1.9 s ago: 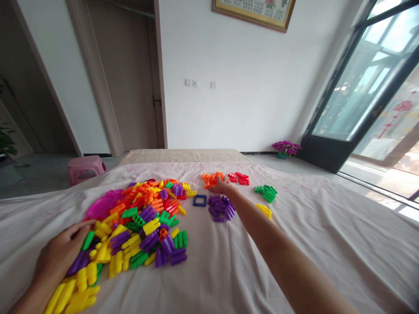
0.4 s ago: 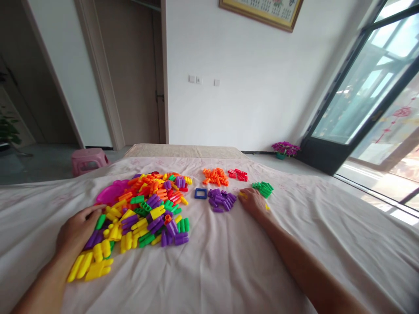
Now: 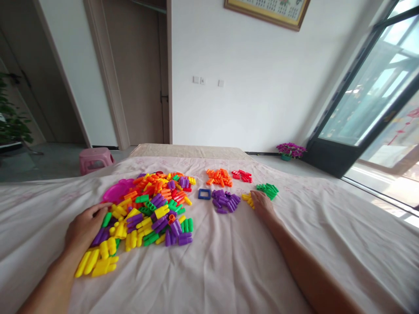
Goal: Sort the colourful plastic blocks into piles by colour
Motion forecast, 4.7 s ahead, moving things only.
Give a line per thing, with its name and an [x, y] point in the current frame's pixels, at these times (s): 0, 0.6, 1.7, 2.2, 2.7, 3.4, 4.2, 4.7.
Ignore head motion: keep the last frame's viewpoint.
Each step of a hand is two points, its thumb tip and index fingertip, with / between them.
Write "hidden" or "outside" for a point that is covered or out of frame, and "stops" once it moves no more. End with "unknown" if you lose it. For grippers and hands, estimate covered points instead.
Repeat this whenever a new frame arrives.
yellow block: [192, 181] [192, 181] [244, 197] [247, 197] hidden hidden hidden hidden
single yellow block: [188, 201] [188, 201] [188, 201] [188, 201] [188, 201] [189, 202] [245, 189] [245, 190]
right hand: [253, 193]/[250, 192] [202, 185]/[196, 176] [246, 198]/[242, 190] [252, 197]/[249, 190] [232, 204]/[223, 199] [193, 204]/[189, 203] [244, 193]/[242, 188] [245, 192]/[247, 186]

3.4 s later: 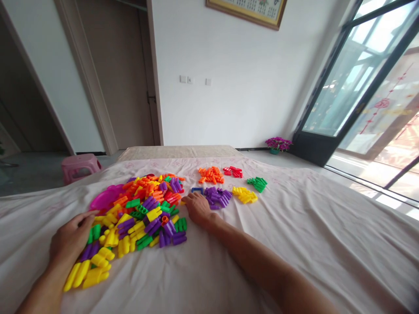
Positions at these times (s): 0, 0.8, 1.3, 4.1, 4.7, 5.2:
single yellow block: [182, 202] [236, 185] [236, 186] hidden hidden hidden
wide green block: [180, 225] [180, 225] [180, 225] [180, 225] [180, 225] [187, 218]
right hand: [186, 204]/[182, 203] [235, 188]/[233, 184] [236, 188]/[238, 182] [243, 181]/[239, 183] [209, 192]/[205, 192] [185, 226]/[179, 215]

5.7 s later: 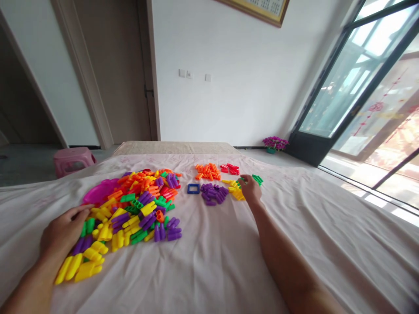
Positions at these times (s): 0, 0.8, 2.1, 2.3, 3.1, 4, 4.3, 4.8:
wide green block: [240, 181] [255, 179] hidden hidden hidden hidden hidden hidden
green block: [170, 207] [170, 207] [214, 179] [239, 176] hidden hidden hidden hidden
green block: hidden hidden [171, 214] [171, 214] [171, 214] [230, 176] [253, 178] [256, 180]
right hand: [240, 179]/[241, 177] [252, 178]/[249, 177] [214, 183]/[214, 181] [239, 177]/[239, 176] [185, 207]/[180, 202] [235, 179]/[233, 176] [252, 179]/[252, 175] [180, 226]/[167, 219]

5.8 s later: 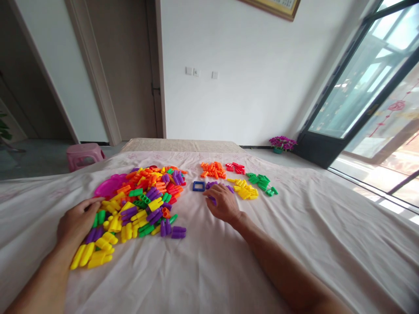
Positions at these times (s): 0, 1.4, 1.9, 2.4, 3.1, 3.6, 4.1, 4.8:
single green block: [173, 219] [173, 219] [175, 221] [212, 181] [254, 178] hidden hidden hidden
green block: [167, 206] [167, 206] [167, 206] [167, 206] [167, 206] [167, 206] [166, 200] [252, 182]
right hand: [208, 200]/[203, 196] [182, 221]/[176, 211] [174, 228]/[173, 220] [216, 183]/[214, 183] [251, 182]/[247, 180] [224, 182]/[219, 179] [171, 201]/[163, 197] [247, 181]/[251, 178]

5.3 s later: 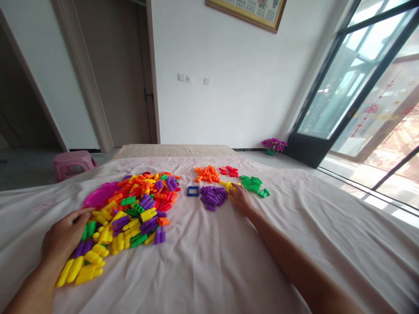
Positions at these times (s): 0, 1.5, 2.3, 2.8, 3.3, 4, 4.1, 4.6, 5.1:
purple block with green tip: [83, 248] [184, 202] [210, 192] hidden hidden hidden hidden hidden hidden
double purple block: [160, 235] [160, 235] [160, 235] [159, 237] [205, 189] hidden hidden hidden hidden
purple block: hidden hidden hidden hidden [156, 216] [155, 222] [157, 220] [189, 191] [213, 190]
left hand: [90, 210]/[89, 214] [114, 197]/[118, 193] [130, 199]/[133, 196] [89, 209]/[89, 209] [93, 210]/[93, 210] stops
right hand: [231, 189]/[231, 184] [188, 198]/[183, 197] [213, 185]/[209, 184] [151, 250]/[156, 231] [203, 192]/[201, 181] [156, 228]/[149, 215] [158, 225]/[152, 218] [195, 191]/[190, 187] [216, 186]/[212, 184]

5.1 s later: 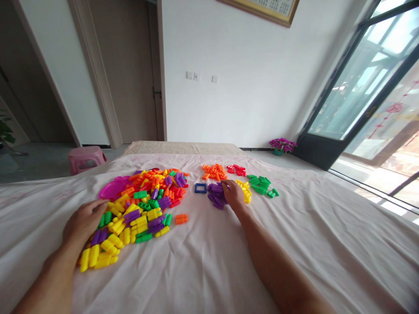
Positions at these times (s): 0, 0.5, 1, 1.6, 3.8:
purple block: [164, 202] [164, 202] [164, 207] [189, 183] hidden
purple block: [155, 225] [155, 225] [155, 225] [155, 225] [173, 204]
right hand: [224, 184]/[220, 182] [193, 198]/[186, 189] [169, 213]/[163, 207] [192, 187]/[188, 180] [175, 206]/[175, 201]

